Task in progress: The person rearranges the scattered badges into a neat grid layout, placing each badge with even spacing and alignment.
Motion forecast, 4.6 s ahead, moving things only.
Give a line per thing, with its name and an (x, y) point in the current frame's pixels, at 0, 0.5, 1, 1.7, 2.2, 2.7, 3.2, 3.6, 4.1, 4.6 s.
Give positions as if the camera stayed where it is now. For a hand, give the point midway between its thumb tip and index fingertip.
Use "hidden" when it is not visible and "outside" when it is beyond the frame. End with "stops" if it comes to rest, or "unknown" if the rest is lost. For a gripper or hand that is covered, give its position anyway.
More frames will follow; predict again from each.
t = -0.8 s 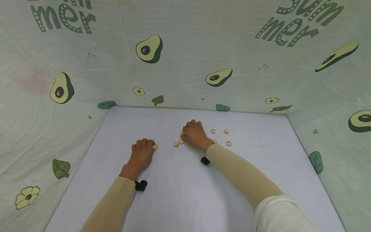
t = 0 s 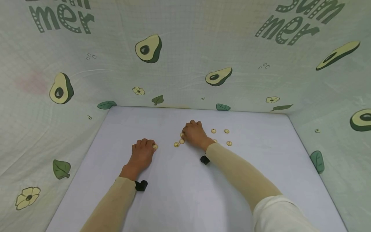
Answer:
round cream badge: (182, 135) (185, 134) (194, 141) (206, 142) (202, 140) (197, 139) (197, 140) (196, 140) hidden hidden
right hand: (183, 135) (187, 134) (196, 141) (208, 143) (204, 141) (199, 140) (198, 142) (198, 141) (196, 139) (184, 140)

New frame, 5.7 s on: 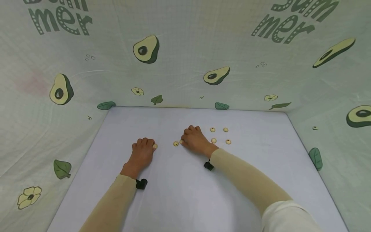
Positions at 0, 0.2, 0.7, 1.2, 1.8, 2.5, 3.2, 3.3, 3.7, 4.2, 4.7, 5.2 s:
round cream badge: (181, 142) (182, 142) (182, 141) (190, 141) (203, 144) (226, 149) (233, 153) stops
right hand: (183, 143) (183, 144) (185, 142) (193, 142) (205, 145) (229, 151) (236, 156) (236, 155) (235, 156) (235, 156) (235, 155) (216, 143)

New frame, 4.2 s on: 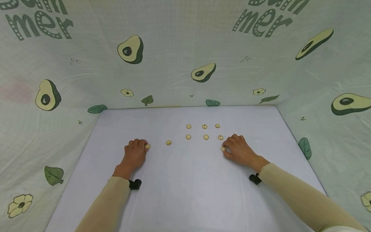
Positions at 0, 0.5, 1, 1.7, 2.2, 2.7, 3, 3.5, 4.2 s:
right hand: (226, 151) (226, 151) (207, 139) (169, 141) (167, 144) (167, 143) (167, 143) (166, 144) (175, 139)

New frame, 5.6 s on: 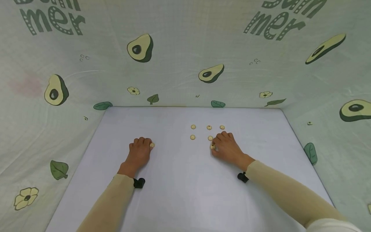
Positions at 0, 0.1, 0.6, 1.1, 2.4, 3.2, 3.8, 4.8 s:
round cream badge: (152, 145) (152, 145) (152, 145) (152, 145) (152, 145) (157, 143) (188, 148) (192, 149)
left hand: (150, 147) (150, 147) (150, 147) (150, 147) (150, 147) (155, 146) (186, 151) (191, 151)

